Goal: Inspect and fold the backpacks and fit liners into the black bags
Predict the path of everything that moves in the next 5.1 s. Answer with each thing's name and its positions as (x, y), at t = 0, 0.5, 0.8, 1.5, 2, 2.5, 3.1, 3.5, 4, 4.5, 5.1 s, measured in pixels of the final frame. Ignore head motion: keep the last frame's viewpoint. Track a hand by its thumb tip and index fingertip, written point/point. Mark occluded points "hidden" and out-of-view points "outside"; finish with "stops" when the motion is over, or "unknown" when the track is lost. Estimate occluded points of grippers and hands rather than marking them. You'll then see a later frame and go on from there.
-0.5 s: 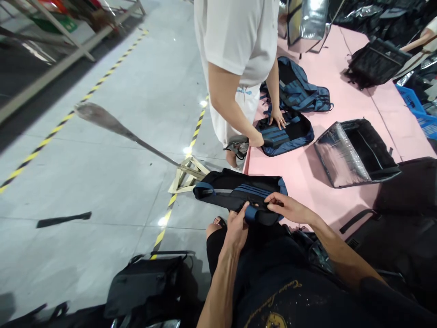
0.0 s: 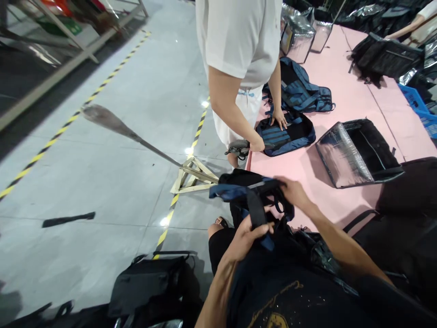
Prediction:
blue and black striped backpack: (253, 194) (285, 200) (279, 202) (288, 197) stops
left hand: (265, 223)/(267, 214) (162, 243)/(166, 240) (212, 230)/(211, 218) (231, 212)/(230, 207) (248, 211)/(245, 213) stops
right hand: (283, 187)/(274, 177) (307, 194)/(309, 195) (299, 186)/(300, 188) (310, 189)/(312, 193) stops

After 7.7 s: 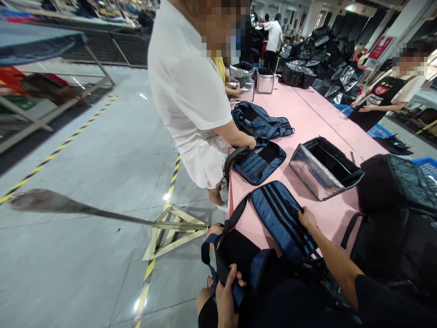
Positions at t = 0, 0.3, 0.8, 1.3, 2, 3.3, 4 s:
blue and black striped backpack: (274, 223) (274, 224) (275, 223) (276, 224) (282, 229) (278, 220) (272, 225)
right hand: (299, 210)/(302, 210) (299, 210)/(302, 210) (299, 210)/(302, 210) (299, 210)/(302, 210) (298, 213)/(298, 211) (296, 194)/(296, 191) (294, 212)/(297, 206)

